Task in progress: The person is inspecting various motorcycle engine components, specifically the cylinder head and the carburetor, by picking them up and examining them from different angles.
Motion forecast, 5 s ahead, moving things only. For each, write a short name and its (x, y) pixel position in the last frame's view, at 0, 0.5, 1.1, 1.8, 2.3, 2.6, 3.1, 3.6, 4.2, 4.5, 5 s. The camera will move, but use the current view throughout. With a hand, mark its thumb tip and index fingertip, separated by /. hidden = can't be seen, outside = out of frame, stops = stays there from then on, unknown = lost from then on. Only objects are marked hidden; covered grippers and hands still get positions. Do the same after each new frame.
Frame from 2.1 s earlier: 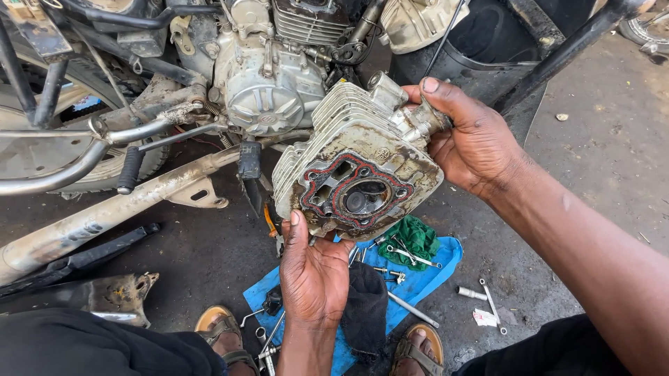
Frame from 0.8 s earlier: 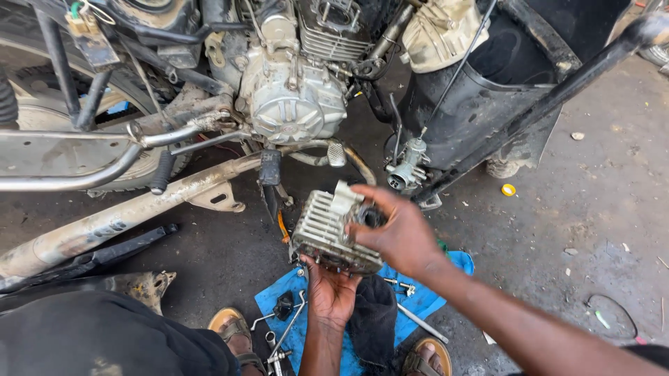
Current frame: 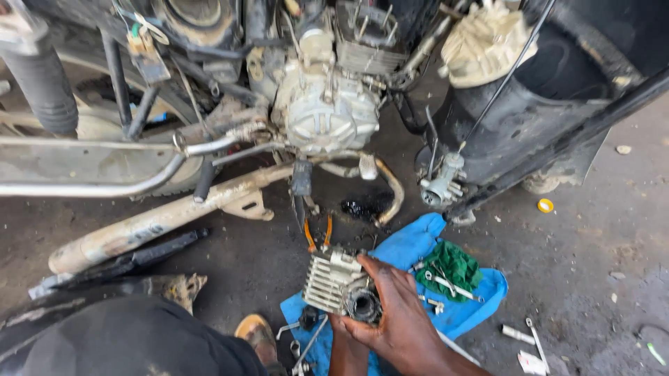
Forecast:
finned metal cylinder head: (343, 286) (359, 266) (408, 252) (340, 244) (351, 252) (403, 277) (416, 286) (403, 287) (396, 270) (400, 269) (401, 274)
left hand: (305, 347)/(328, 316) (323, 263)/(305, 257) (462, 284)/(421, 213) (300, 261)/(316, 234) (326, 260)/(312, 246) (398, 283)/(381, 256) (410, 302)/(388, 262) (393, 307)/(379, 262) (397, 290)/(371, 249) (401, 285)/(371, 247) (403, 288)/(370, 250)
right hand: (340, 319)/(357, 256) (420, 255)/(409, 253) (433, 283)/(420, 283) (441, 279)/(394, 261) (430, 277)/(411, 283) (448, 264)/(422, 253) (452, 283)/(442, 274) (439, 268)/(428, 272) (421, 242)/(416, 243) (442, 222)/(461, 205) (432, 206)/(448, 190)

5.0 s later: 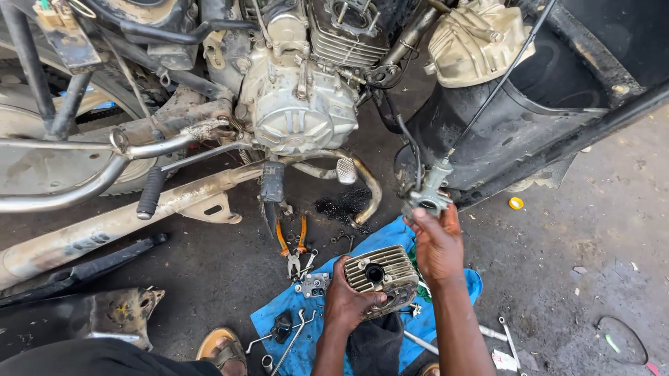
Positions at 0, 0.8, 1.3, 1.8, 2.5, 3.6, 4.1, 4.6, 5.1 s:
finned metal cylinder head: (382, 280) (396, 285) (432, 265) (435, 257) (433, 259) (439, 258) (447, 252) (457, 253) (456, 252)
silver carburetor with cable and hose: (431, 191) (445, 212) (492, 212) (493, 202) (502, 187) stops
left hand: (384, 296)/(348, 254) (398, 302)/(361, 258) (441, 286)/(383, 231) (445, 279)/(385, 228) (443, 278)/(388, 229) (449, 280)/(392, 227) (456, 277)/(395, 222) (469, 279)/(401, 219) (469, 279)/(400, 219)
right hand: (418, 211)/(435, 191) (469, 216)/(444, 217) (504, 204)/(495, 212) (497, 194)/(498, 214) (495, 184)/(524, 146) (503, 193)/(531, 158) (510, 209)/(517, 164) (498, 197)/(527, 154) (500, 199)/(528, 156)

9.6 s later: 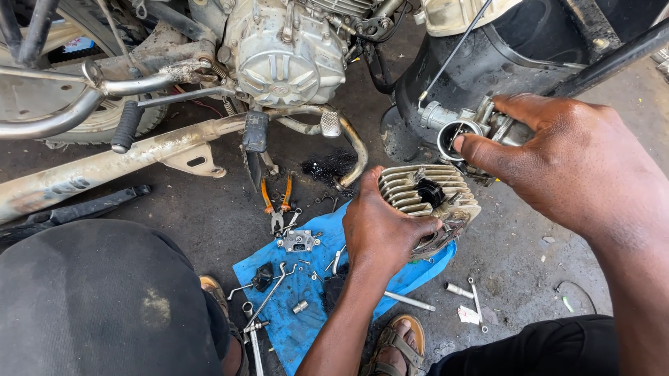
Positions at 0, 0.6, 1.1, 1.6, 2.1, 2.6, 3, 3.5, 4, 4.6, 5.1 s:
right hand: (459, 141)/(500, 103) (457, 145)/(503, 102) (457, 146)/(503, 101) (461, 144)/(504, 105) (461, 144)/(502, 105) (460, 146)/(502, 107) (459, 144)/(500, 106) (461, 144)/(501, 106) (461, 153)/(500, 111) (462, 144)/(500, 107) (470, 133)/(491, 116)

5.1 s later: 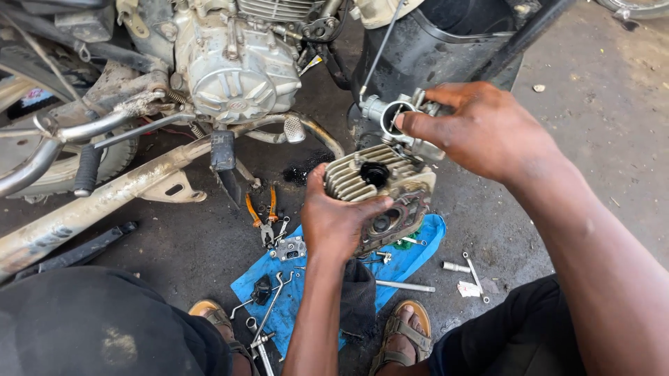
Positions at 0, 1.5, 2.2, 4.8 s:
finned metal cylinder head: (380, 196) (331, 201) (380, 231) (382, 263)
silver carburetor with cable and hose: (406, 123) (364, 128) stops
left hand: (389, 201)/(337, 166) (342, 214)/(286, 166) (357, 252)/(348, 173) (296, 242)/(310, 249)
right hand: (401, 118)/(427, 97) (383, 171)/(374, 192) (450, 196)/(376, 193) (462, 290)/(447, 287)

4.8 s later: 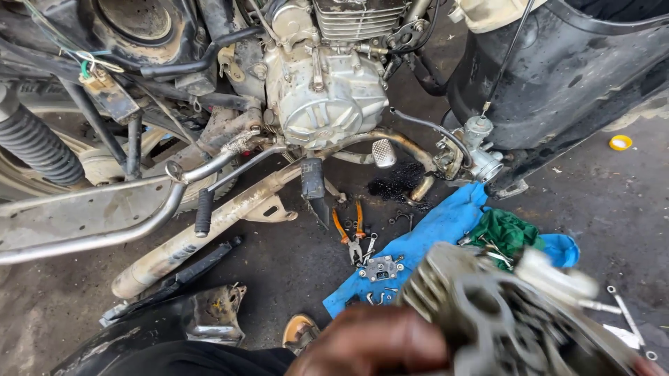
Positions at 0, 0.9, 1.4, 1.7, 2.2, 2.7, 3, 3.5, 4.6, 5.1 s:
finned metal cylinder head: (507, 319) (526, 325) (558, 314) (588, 328) (590, 301) (542, 316) (507, 325) (419, 297) (456, 293) (501, 310)
silver carburetor with cable and hose: (473, 149) (473, 149) (473, 149) (473, 149) (473, 149) (473, 149) (473, 149) (473, 149) (499, 192) (614, 120)
left hand: (438, 371)/(449, 365) (523, 353)/(452, 211) outside/(465, 206) outside/(483, 205) outside/(491, 188) (551, 315)/(464, 221) (505, 291)/(426, 226) (370, 264)/(368, 250) (407, 245)/(397, 248) (453, 254)/(430, 259)
right hand: (619, 347)/(591, 339) (587, 244)/(562, 228) outside outside/(641, 272) outside/(633, 297) (607, 272)/(559, 257) (570, 274)/(530, 260) (477, 246)/(464, 249) (515, 197)/(506, 159) (588, 152)/(593, 91)

